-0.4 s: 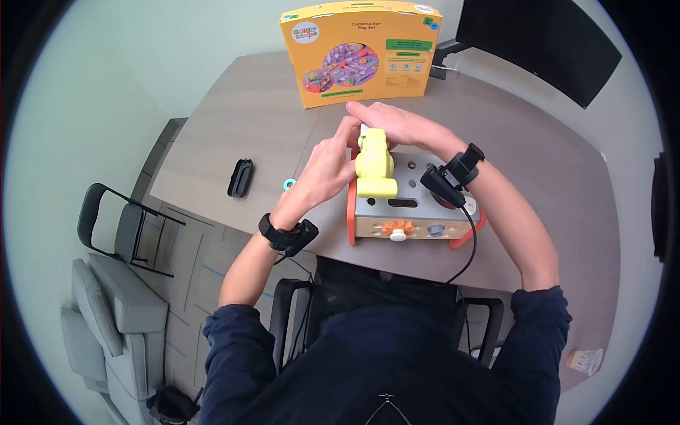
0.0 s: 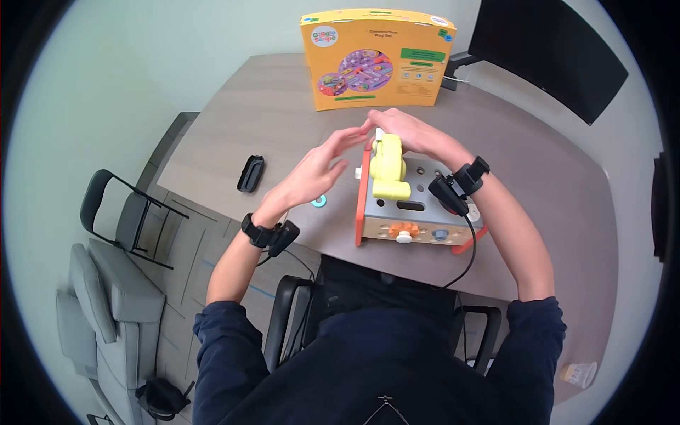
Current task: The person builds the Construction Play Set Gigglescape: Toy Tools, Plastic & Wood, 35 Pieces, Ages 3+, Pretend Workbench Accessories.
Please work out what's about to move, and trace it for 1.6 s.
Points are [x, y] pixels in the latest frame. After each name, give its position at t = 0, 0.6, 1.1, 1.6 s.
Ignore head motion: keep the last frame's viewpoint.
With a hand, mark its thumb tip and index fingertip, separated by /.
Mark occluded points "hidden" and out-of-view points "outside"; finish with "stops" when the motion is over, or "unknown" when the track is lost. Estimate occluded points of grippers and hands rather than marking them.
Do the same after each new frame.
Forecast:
teal flat strip with holes: [318, 198] [326, 172] [396, 208] [395, 210]
left hand: [343, 168]/[359, 132] [313, 185]/[316, 170] [371, 211]/[370, 166] [372, 214]/[366, 157]
right hand: [371, 114]/[367, 141] [371, 118]/[369, 145] [371, 116]/[368, 145] [370, 96]/[371, 136]

